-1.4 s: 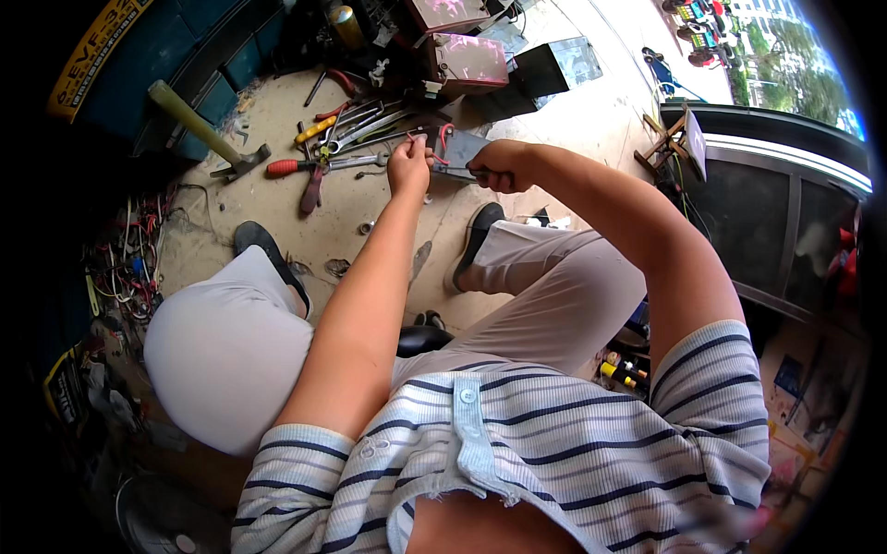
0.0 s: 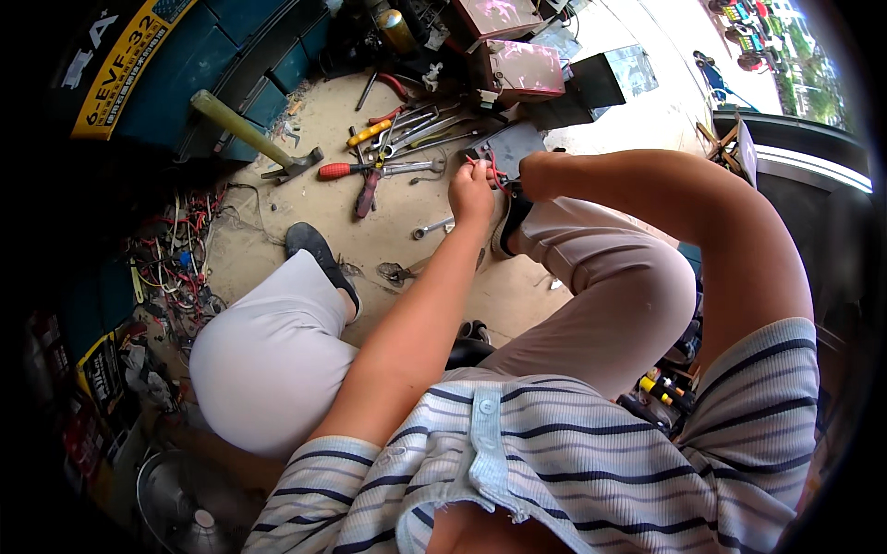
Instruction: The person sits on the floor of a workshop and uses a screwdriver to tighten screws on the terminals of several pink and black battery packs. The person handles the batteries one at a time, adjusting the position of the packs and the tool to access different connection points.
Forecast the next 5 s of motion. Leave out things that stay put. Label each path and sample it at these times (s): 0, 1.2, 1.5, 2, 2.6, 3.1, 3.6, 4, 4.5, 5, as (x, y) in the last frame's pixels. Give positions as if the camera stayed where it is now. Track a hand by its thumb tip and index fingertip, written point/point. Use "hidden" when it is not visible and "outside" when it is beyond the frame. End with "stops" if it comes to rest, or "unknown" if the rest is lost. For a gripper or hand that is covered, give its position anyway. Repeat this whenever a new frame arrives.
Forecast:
teal-handled screwdriver: (513, 183) (525, 191) (533, 190) (538, 198) (519, 184) (532, 179) (535, 180) stops
short red wire: (489, 166) (488, 175) (500, 175) (509, 178) (488, 173) stops
left hand: (480, 161)/(490, 166) (464, 161)/(472, 174) (487, 168)/(486, 178) (492, 164)/(493, 175) (474, 160)/(480, 167) (452, 167)/(461, 171) (457, 168)/(462, 172) (462, 165)/(466, 171) (460, 166)/(462, 169) (478, 175)/(478, 172)
right hand: (551, 196)/(545, 192) (522, 188)/(536, 201) (531, 196)/(535, 199) (537, 206)/(536, 206) (553, 209)/(548, 207) (538, 191)/(546, 192) (543, 182)/(559, 187) (542, 188)/(558, 181) (542, 181)/(553, 171) (543, 183)/(559, 172)

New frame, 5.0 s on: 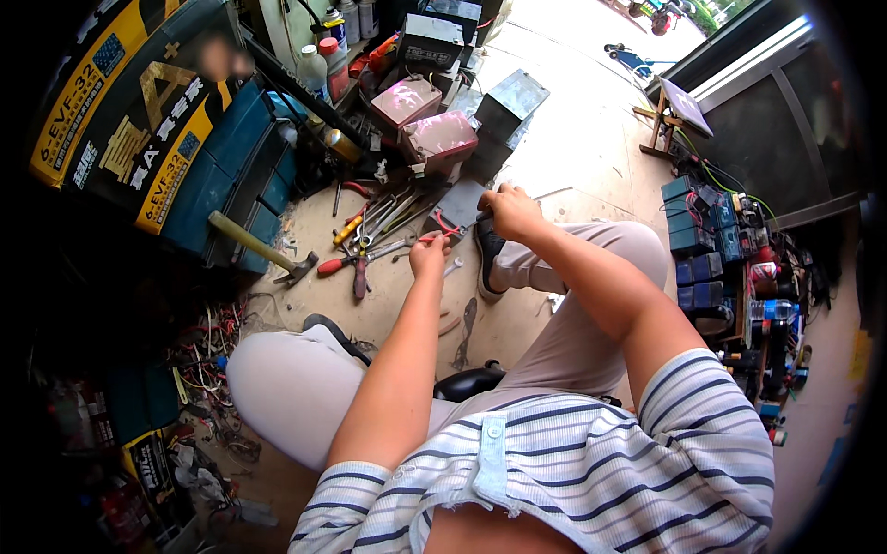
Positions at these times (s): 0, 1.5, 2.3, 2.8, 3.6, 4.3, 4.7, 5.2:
teal-handled screwdriver: (482, 215) (485, 210) (485, 211) (485, 212) (480, 186) (466, 198) stops
left hand: (440, 235)/(441, 233) (442, 230)/(447, 233) (437, 227)/(446, 229) (429, 233)/(438, 233) (426, 217)/(438, 222) (450, 236)/(457, 243) stops
right hand: (485, 216)/(496, 202) (486, 215)/(497, 203) (485, 213)/(497, 204) (492, 212)/(498, 206) (489, 190)/(498, 180) (472, 198)/(484, 190) (468, 199)/(483, 192) (465, 200)/(481, 195)

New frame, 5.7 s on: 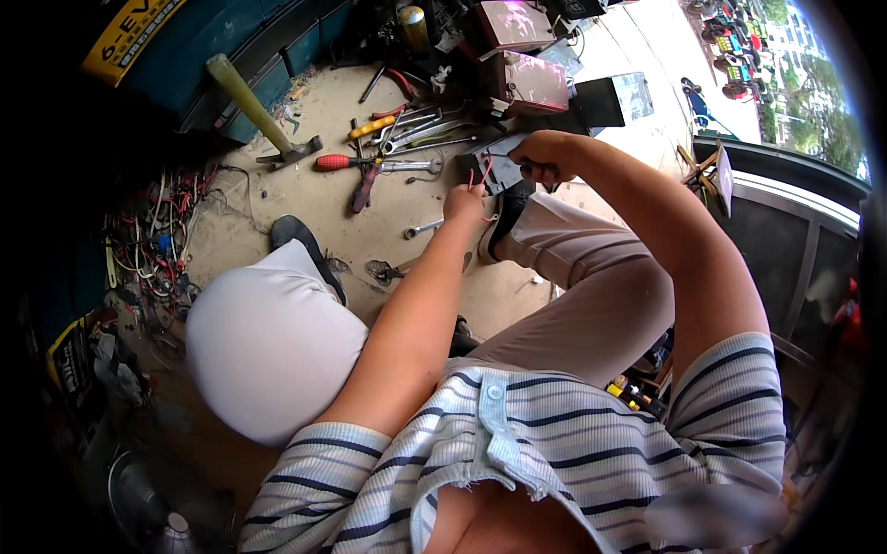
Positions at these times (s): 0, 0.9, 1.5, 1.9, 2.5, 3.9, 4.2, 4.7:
teal-handled screwdriver: (524, 162) hidden hidden hidden (511, 164) hidden hidden (421, 192)
left hand: (481, 185)/(483, 196) (480, 173)/(471, 185) (483, 173)/(473, 182) (485, 177)/(476, 184) (498, 181)/(486, 190) (418, 156)/(416, 160) (430, 133)/(421, 140) (164, 5)/(256, 35)
right hand: (512, 163)/(525, 164) (531, 197)/(534, 191) (530, 185)/(523, 186) (528, 192)/(523, 183) (510, 171)/(503, 177) (490, 211)/(490, 204) (456, 242)/(459, 235) (434, 238)/(420, 223)

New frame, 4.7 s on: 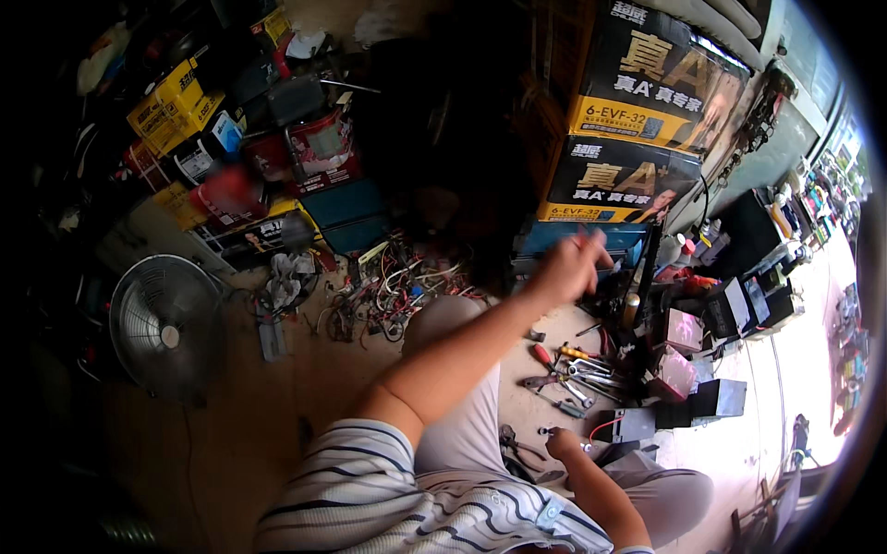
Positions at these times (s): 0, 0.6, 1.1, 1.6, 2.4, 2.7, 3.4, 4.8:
metal T-handle wrench: (349, 86) (349, 86) (364, 60) (551, 249) (674, 440) (656, 425) (668, 437) (669, 432)
short red wire: (600, 428) (600, 428) (600, 428) (600, 428) (600, 428) (600, 428) (602, 419) (606, 452)
left hand: (598, 235)/(602, 263) (380, 95)/(386, 105) (384, 61)/(389, 65) (572, 290)/(573, 293) (621, 465)/(607, 463) (625, 440)/(614, 444) (605, 416)/(595, 423) (621, 436)/(615, 439)
right hand: (553, 441)/(551, 428) (561, 453)/(556, 441) (564, 448)/(563, 438) (591, 370)/(598, 338) (675, 435)/(668, 443) (660, 433)/(656, 440) (664, 444)/(667, 445) (668, 429)/(666, 433)

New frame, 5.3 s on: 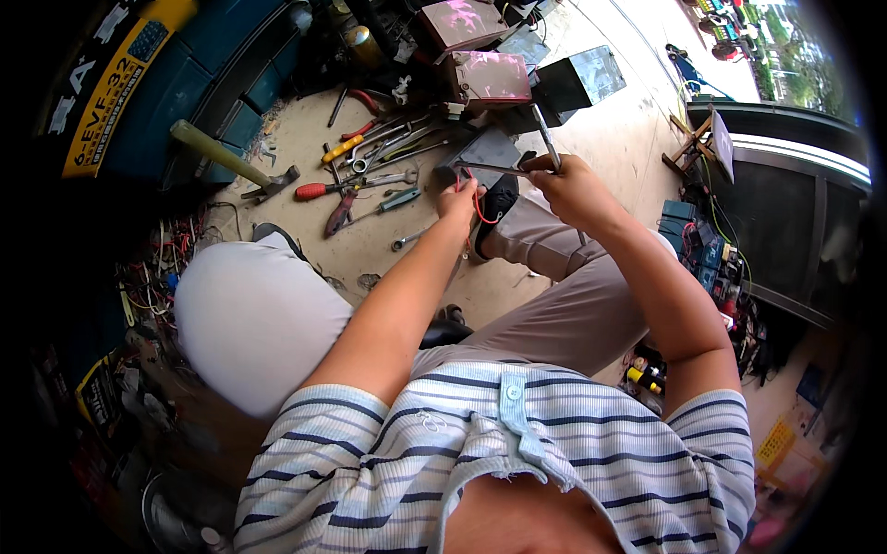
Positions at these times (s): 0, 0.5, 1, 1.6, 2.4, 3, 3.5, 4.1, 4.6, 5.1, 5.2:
metal T-handle wrench: (541, 172) (540, 187) (555, 185) (556, 153) (521, 146) (509, 198) (563, 183) (564, 187) (553, 176) (541, 172) (528, 174)
short red wire: (481, 209) (486, 181) (475, 178) (482, 192) (455, 129) (517, 216) (536, 216) (532, 208) (519, 204) (518, 214) (516, 220)
left hand: (476, 181)/(476, 182) (488, 184)/(484, 188) (482, 193)/(473, 173) (458, 180)/(456, 179) (464, 115)/(477, 136) (487, 151)/(491, 160) (503, 156)/(520, 164) (521, 161)/(529, 173) (517, 156)/(521, 165) (515, 154)/(517, 164) (519, 159)/(515, 169)
right hand: (534, 174)/(530, 175) (529, 192)/(526, 187) (539, 188)/(533, 183) (537, 163)/(528, 167) (519, 164)/(508, 164) (514, 173)/(500, 173) (536, 139)/(537, 109) (520, 264)/(480, 239) (550, 261)/(520, 240) (564, 218)/(544, 209) (617, 196)/(610, 191)

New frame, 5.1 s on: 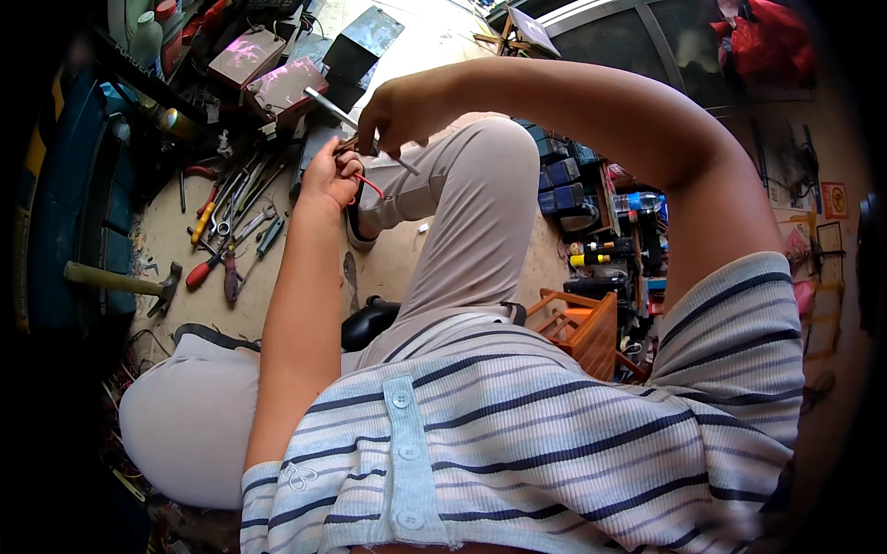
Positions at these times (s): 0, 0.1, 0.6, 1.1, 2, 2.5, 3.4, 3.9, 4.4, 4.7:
metal T-handle wrench: (359, 132) (356, 144) (347, 148) (361, 151) (366, 154) (380, 126) (368, 107) (361, 118) (349, 141) (383, 119)
short red wire: (367, 181) (368, 187) (360, 197) (365, 201) (365, 205) (379, 203) (368, 187) (372, 184) (379, 189) (381, 183)
left hand: (337, 136)/(341, 141) (343, 137)/(342, 147) (335, 143)/(334, 151) (344, 147)/(345, 154) (345, 150)/(351, 157) (347, 140)/(364, 138) (332, 131)/(338, 144) (329, 134)/(334, 146) (349, 137)/(349, 149) (349, 132)/(347, 143)
right hand: (386, 146)/(371, 153) (422, 104)/(417, 105) (508, 111)/(532, 135) (499, 242)/(506, 236) (478, 256)/(484, 244) (325, 169)/(331, 122) (402, 145)/(400, 119) (372, 152)/(351, 151) (351, 149)/(332, 139) (414, 104)/(402, 81)

